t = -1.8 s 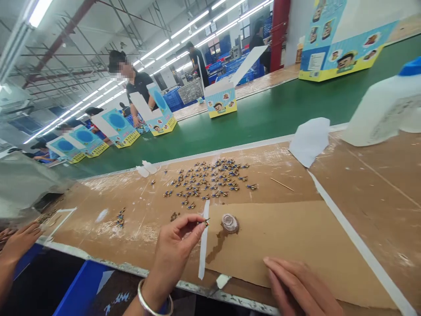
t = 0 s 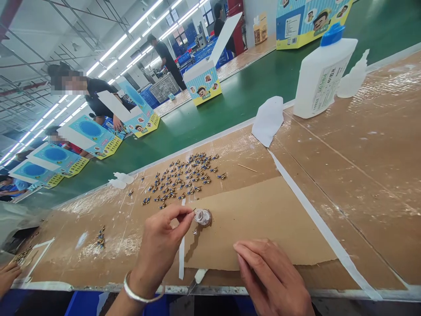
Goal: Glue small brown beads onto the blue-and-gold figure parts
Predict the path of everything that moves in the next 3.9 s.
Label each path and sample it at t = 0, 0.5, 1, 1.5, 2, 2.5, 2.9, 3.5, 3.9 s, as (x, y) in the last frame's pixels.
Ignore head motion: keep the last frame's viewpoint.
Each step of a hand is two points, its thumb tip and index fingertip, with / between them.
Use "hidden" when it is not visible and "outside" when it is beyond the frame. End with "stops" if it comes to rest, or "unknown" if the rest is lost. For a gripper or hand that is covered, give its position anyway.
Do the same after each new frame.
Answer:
blue-and-gold figure part: (195, 212) (151, 258) (154, 259) (155, 261) (157, 258) stops
left hand: (192, 215)/(193, 216) (148, 259)/(148, 260) (152, 260)/(153, 263) (152, 261)/(155, 264) (154, 258)/(156, 264) (156, 257)/(156, 262) stops

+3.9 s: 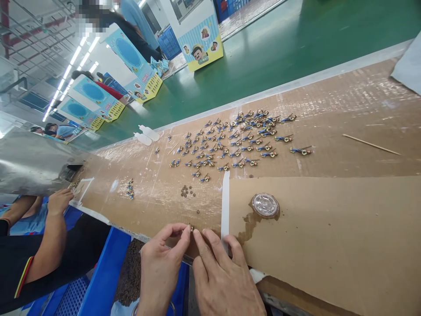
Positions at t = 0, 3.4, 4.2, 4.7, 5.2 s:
left hand: (190, 229)/(188, 234) (179, 163)/(179, 163) (175, 162)/(175, 155) (199, 143)/(192, 135) (212, 134)/(204, 126)

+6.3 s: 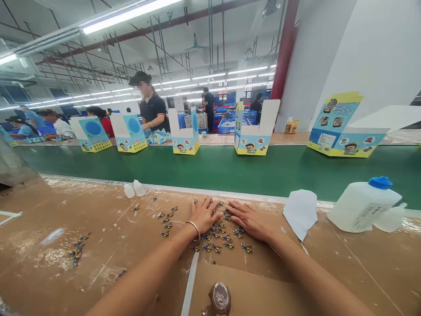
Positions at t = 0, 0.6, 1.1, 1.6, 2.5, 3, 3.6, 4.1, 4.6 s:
blue-and-gold figure part: hidden hidden hidden hidden (119, 280) (128, 275) (136, 307) (135, 299) outside
left hand: (223, 213)/(220, 201) (184, 212)/(181, 204) (187, 212)/(186, 208) (187, 238)/(185, 237) (112, 282)/(117, 278) (132, 267)/(132, 261) (134, 307)/(134, 298) (128, 305)/(128, 294) outside/(106, 314)
right hand: (232, 222)/(227, 209) (256, 216)/(251, 203) (255, 217)/(251, 205) (254, 218)/(252, 208) unknown

